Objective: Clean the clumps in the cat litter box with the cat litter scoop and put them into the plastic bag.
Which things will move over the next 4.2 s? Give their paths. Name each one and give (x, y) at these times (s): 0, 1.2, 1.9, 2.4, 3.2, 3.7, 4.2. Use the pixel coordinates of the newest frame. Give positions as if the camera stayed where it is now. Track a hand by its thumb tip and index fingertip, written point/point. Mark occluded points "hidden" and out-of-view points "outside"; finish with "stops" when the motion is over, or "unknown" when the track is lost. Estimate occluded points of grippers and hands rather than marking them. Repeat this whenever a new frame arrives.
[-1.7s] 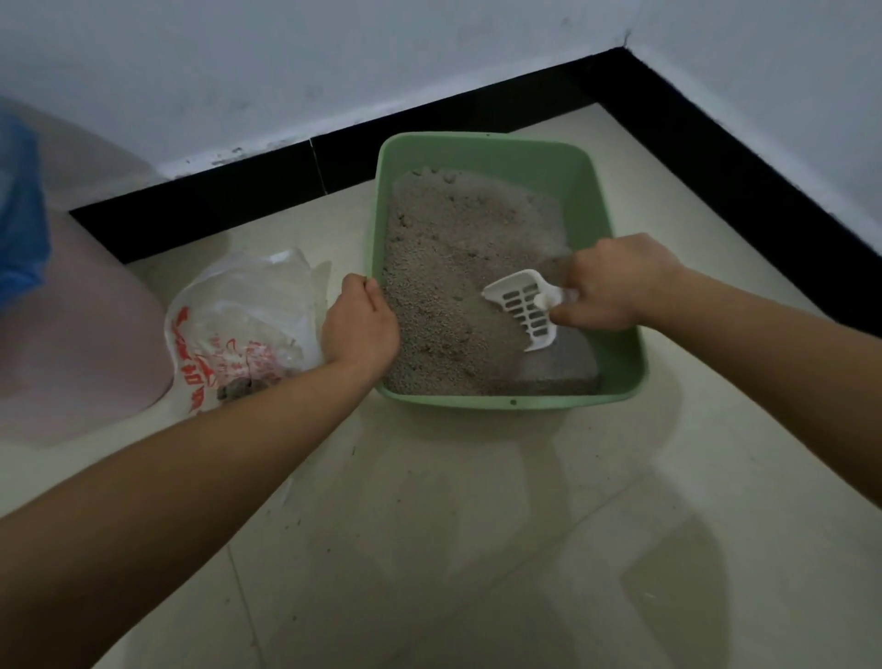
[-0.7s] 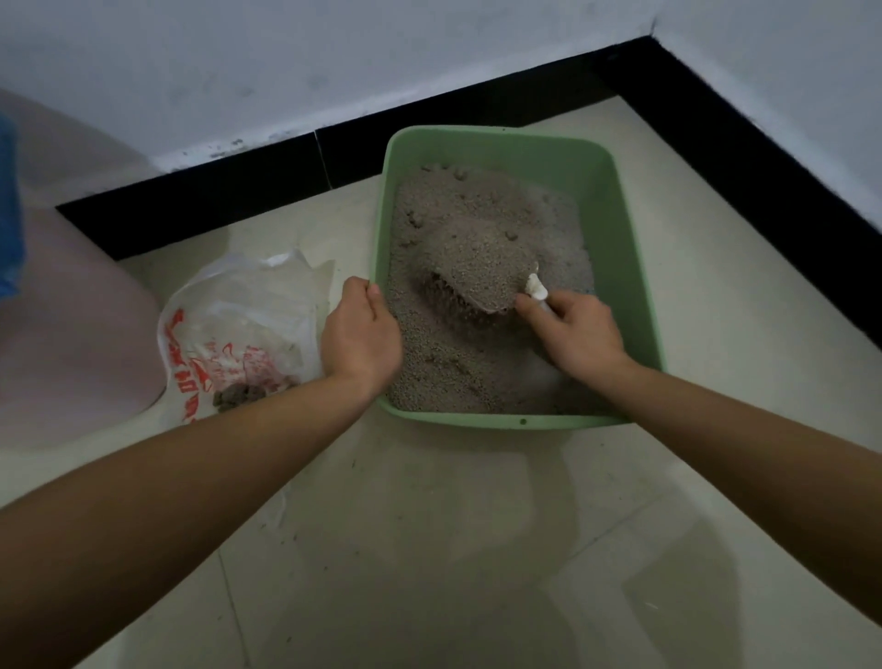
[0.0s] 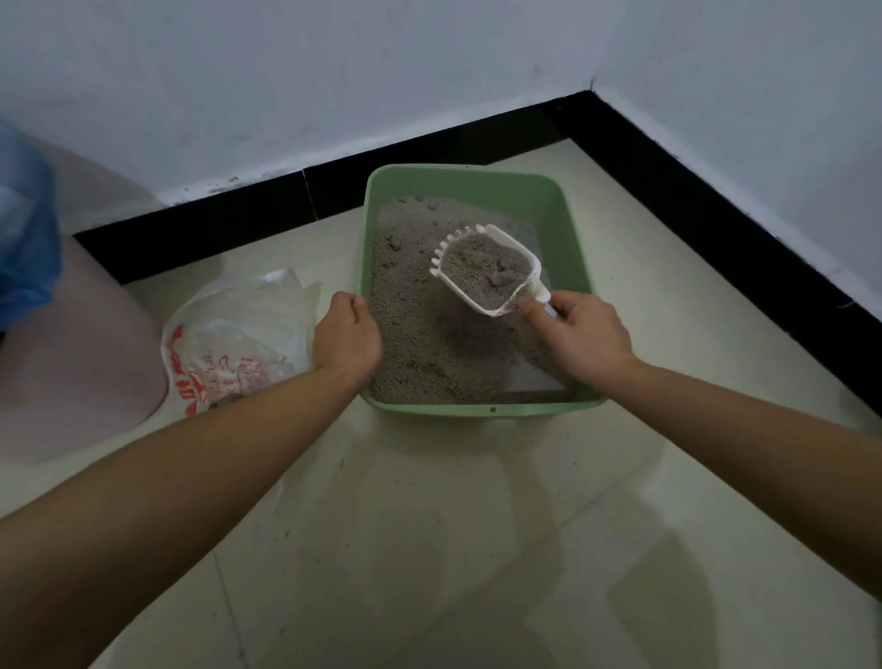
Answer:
white slotted litter scoop: (492, 272) (453, 274) (425, 253) (337, 259) (261, 292) (500, 377) (469, 389)
translucent plastic bag with red print: (237, 348) (237, 348) (237, 348) (239, 392) (241, 391) (235, 359) (235, 359)
left hand: (355, 293)/(362, 311) (349, 338)/(363, 336) (343, 349)/(356, 336) (255, 402)/(168, 368) (189, 404)/(158, 384) (348, 304)/(350, 327) (354, 313)/(362, 340)
right hand: (523, 296)/(553, 334) (490, 292)/(523, 339) (466, 273)/(484, 310) (382, 277)/(420, 312) (290, 282)/(332, 280) (524, 360)/(569, 369) (489, 372)/(531, 388)

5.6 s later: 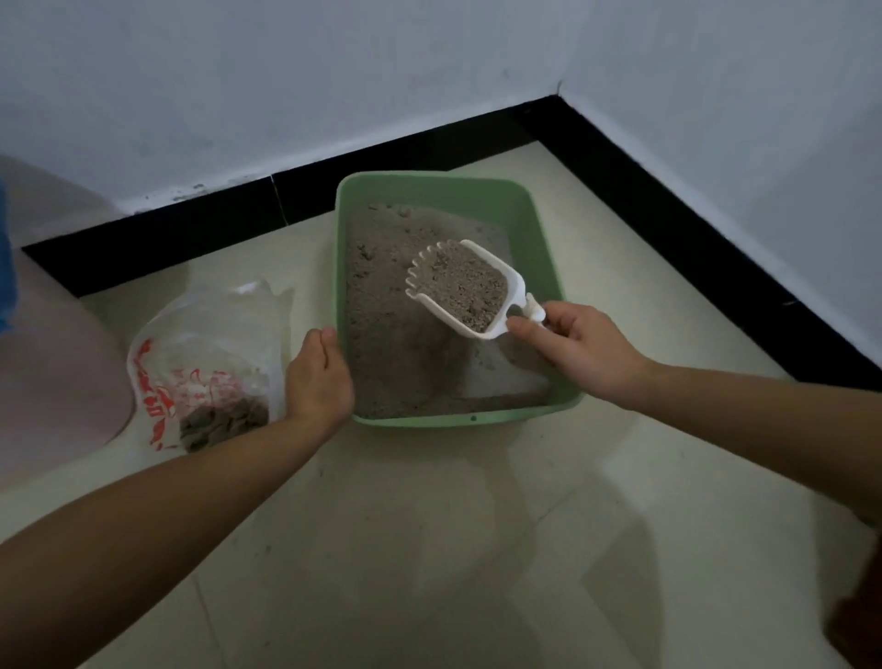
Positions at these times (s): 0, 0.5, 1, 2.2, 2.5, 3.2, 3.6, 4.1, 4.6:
white slotted litter scoop: (471, 291) (551, 363) (550, 365) (456, 325) (264, 335) (466, 296) (495, 263) (534, 291) (514, 299)
translucent plastic bag with red print: (207, 375) (207, 375) (207, 375) (228, 391) (222, 400) (204, 354) stops
left hand: (326, 326)/(334, 356) (326, 328)/(333, 357) (326, 327)/(332, 350) (189, 417)/(154, 357) (161, 416)/(138, 363) (285, 323)/(277, 296) (348, 254)/(320, 237) (338, 253)/(330, 250) (339, 255)/(336, 252)
right hand: (512, 319)/(541, 347) (581, 395)/(614, 439) (581, 395)/(613, 435) (489, 356)/(524, 393) (316, 348)/(331, 347) (493, 298)/(520, 302) (516, 266)/(543, 283) (557, 272)/(572, 275) (523, 289)/(552, 306)

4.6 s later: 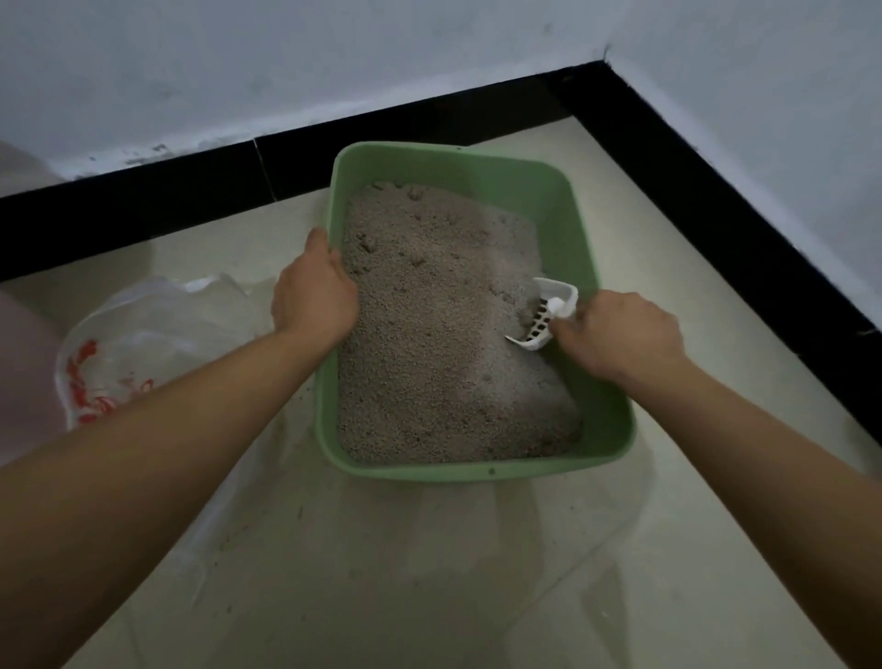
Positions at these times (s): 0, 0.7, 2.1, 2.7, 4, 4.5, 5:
white slotted litter scoop: (546, 314) (473, 278) (569, 347) (570, 361) (498, 334) (113, 401) (280, 242)
translucent plastic bag with red print: (158, 356) (158, 356) (158, 356) (158, 356) (158, 356) (200, 409) (211, 420)
left hand: (332, 248)/(329, 243) (326, 249)/(322, 240) (328, 341)/(318, 328) (329, 342)/(321, 329) (245, 335)/(242, 313) (84, 426)/(91, 371) (137, 340)/(131, 300)
right hand: (559, 304)/(592, 327) (493, 290)/(507, 328) (603, 395)/(645, 459) (608, 410)/(627, 458) (543, 380)/(577, 436) (205, 384)/(209, 422) (326, 253)/(395, 292)

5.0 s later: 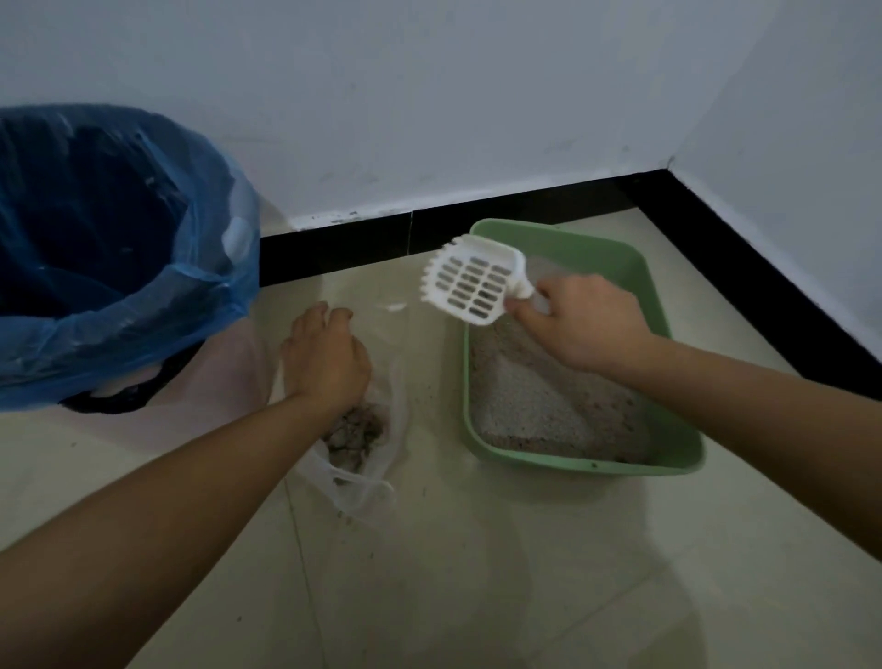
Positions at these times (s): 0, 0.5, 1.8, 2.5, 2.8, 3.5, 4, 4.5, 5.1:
white slotted litter scoop: (475, 280) (535, 315) (559, 294) (657, 361) (662, 361) (674, 412) (658, 418) (601, 360) (370, 357)
translucent plastic bag with red print: (361, 410) (337, 368) (337, 368) (337, 368) (337, 368) (337, 368) (337, 368) (337, 368) (351, 391)
left hand: (351, 337)/(344, 311) (472, 307)/(465, 305) (468, 306)/(463, 300) (476, 364)/(455, 340) (473, 364)/(454, 341) (470, 364)/(453, 342) (472, 364)/(455, 344) (444, 354)/(432, 356) (306, 400)/(289, 369)
right hand: (509, 289)/(543, 319) (558, 313)/(577, 339) (579, 324)/(595, 351) (684, 401)/(712, 437) (692, 401)/(716, 437) (712, 451)/(737, 476) (699, 454)/(725, 481) (636, 393)/(667, 428) (440, 359)/(442, 370)

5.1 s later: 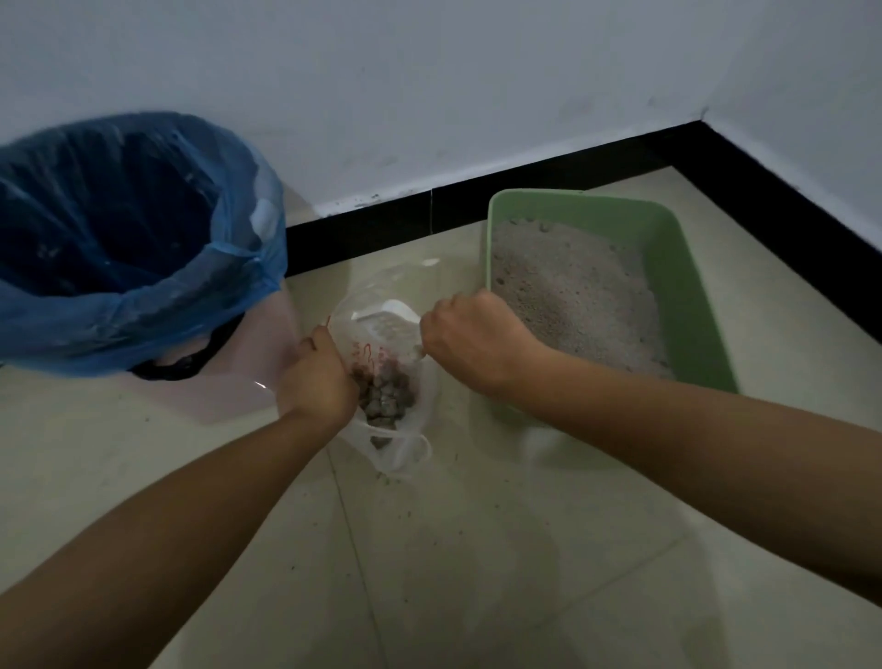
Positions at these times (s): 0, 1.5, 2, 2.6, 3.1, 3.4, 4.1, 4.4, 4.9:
white slotted litter scoop: (393, 326) (539, 209) (540, 232) (548, 270) (575, 279) (610, 315) (606, 307) (615, 321) (611, 329)
left hand: (339, 372)/(322, 344) (493, 298)/(481, 281) (493, 296)/(490, 297) (489, 289)/(488, 292) (495, 273)/(489, 287) (493, 341)/(482, 306) (493, 332)/(482, 310) stops
right hand: (459, 324)/(462, 335) (579, 212)/(576, 195) (554, 229)/(569, 234) (563, 278)/(572, 289) (604, 294)/(604, 307) (652, 326)/(656, 339) (647, 326)/(644, 337) (659, 332)/(659, 347) (656, 345)/(654, 361)

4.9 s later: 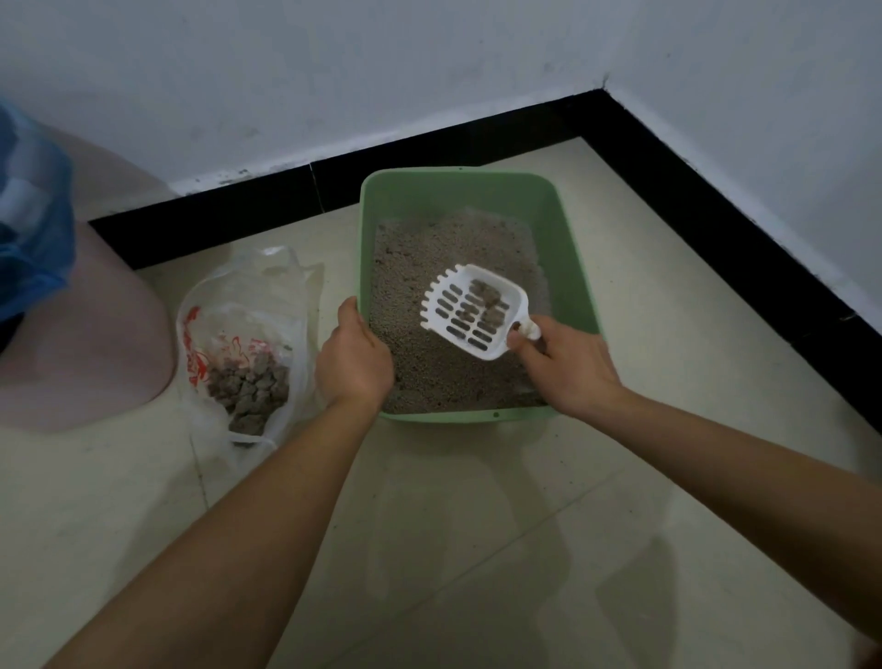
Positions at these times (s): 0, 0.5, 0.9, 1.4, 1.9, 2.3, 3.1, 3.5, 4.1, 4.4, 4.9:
white slotted litter scoop: (477, 312) (462, 346) (407, 313) (226, 307) (452, 226) (455, 199) (420, 242) (427, 289) (452, 297) (464, 294) (473, 298)
translucent plastic bag with red print: (248, 356) (246, 331) (252, 358) (249, 361) (235, 349) stops
left hand: (355, 320)/(346, 295) (279, 359)/(248, 346) (203, 405)/(158, 399) (149, 399)/(154, 406) (301, 296)/(288, 292) (359, 276)/(363, 279) (359, 274)/(372, 286) (355, 276)/(372, 294) (351, 277)/(362, 300) (351, 275)/(355, 294) (358, 306)/(366, 317)
right hand: (516, 327)/(521, 342) (499, 358)/(513, 383) (448, 322)/(469, 349) (294, 317)/(302, 304) (482, 228)/(498, 249) (504, 221)/(504, 188) (437, 236)/(448, 242) (433, 281)/(442, 287) (476, 294)/(470, 291) (500, 287)/(489, 286) (514, 298)/(505, 300)

